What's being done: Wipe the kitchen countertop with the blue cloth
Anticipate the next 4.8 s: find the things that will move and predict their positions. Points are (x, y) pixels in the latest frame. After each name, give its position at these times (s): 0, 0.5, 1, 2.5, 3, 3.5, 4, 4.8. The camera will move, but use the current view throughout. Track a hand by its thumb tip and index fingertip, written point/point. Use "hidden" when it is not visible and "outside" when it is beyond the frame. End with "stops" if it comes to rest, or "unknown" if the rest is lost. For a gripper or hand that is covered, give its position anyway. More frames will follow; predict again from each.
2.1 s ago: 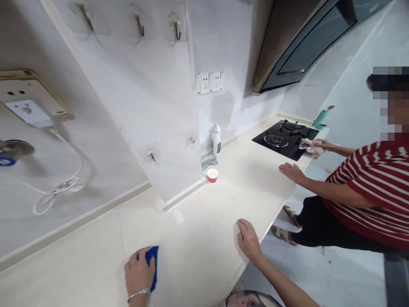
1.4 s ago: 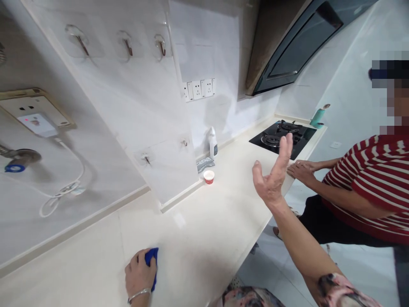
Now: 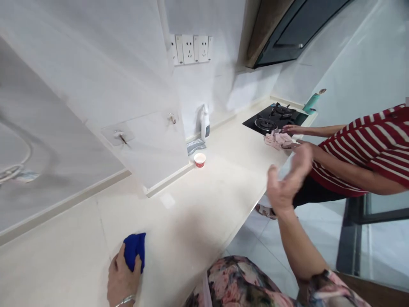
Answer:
blue cloth: (134, 252) (151, 255) (152, 261) (219, 203) (226, 195) (204, 192) (182, 192) (177, 245)
left hand: (135, 254)/(121, 246) (149, 264)/(141, 246) (144, 261)/(148, 260) (129, 238)/(117, 236) (132, 236)/(118, 233) (128, 241)/(116, 237) (129, 244)/(116, 240) (127, 240)/(117, 236)
right hand: (257, 179)/(276, 162) (187, 235)/(183, 219) (175, 239)/(176, 229) (220, 202)/(219, 190) (226, 195)/(225, 184) (199, 193)/(201, 182) (173, 194)/(179, 182) (173, 261)/(164, 242)

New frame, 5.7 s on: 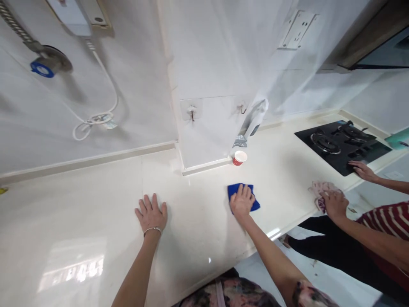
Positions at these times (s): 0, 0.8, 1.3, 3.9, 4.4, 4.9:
blue cloth: (242, 197) (239, 230) (268, 218) (270, 218) (270, 221) (171, 247)
right hand: (237, 194)/(242, 185) (234, 231)/(234, 214) (261, 219)/(259, 204) (274, 213)/(276, 199) (261, 220)/(265, 207) (164, 275)/(160, 246)

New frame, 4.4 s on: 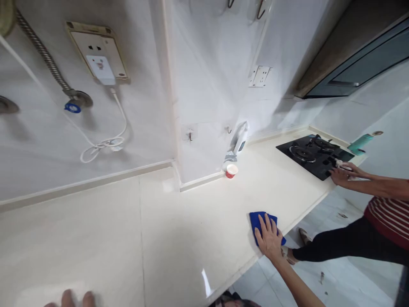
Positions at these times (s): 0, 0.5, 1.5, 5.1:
blue cloth: (265, 229) (171, 268) (126, 291) (256, 178)
right hand: (257, 229)/(259, 216) (165, 301)/(160, 269) outside (249, 178)/(250, 172)

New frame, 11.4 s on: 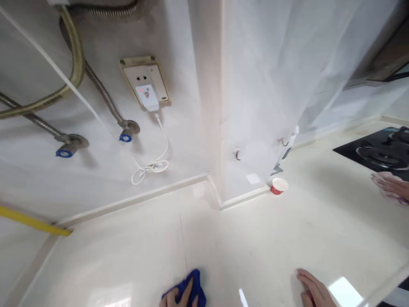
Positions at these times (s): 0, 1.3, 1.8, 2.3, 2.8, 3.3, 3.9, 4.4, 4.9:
blue cloth: hidden hidden (194, 303) (183, 284) (180, 242) outside outside outside outside
right hand: (303, 290)/(297, 277) (307, 286)/(295, 270) (307, 291)/(300, 278) (308, 294)/(301, 278) (309, 293)/(300, 277) (312, 299)/(300, 285) (311, 304)/(299, 291) stops

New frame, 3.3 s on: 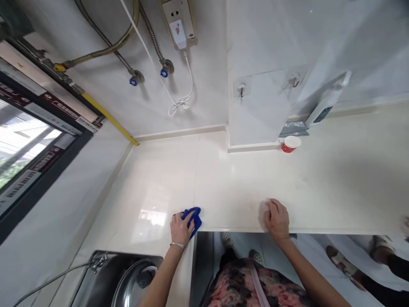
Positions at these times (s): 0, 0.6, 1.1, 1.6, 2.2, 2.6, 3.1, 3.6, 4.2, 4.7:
blue cloth: (190, 222) (186, 238) (185, 221) (184, 242) (177, 195) (154, 221) (183, 243) (186, 205) (201, 209) (205, 194)
left hand: (190, 220)/(192, 211) (185, 236)/(187, 225) (186, 219)/(191, 209) (183, 241)/(187, 229) (179, 191)/(177, 185) (156, 217)/(152, 213) (183, 240)/(183, 229) (188, 202)/(189, 194) (209, 210)/(210, 198) (215, 200)/(219, 187)

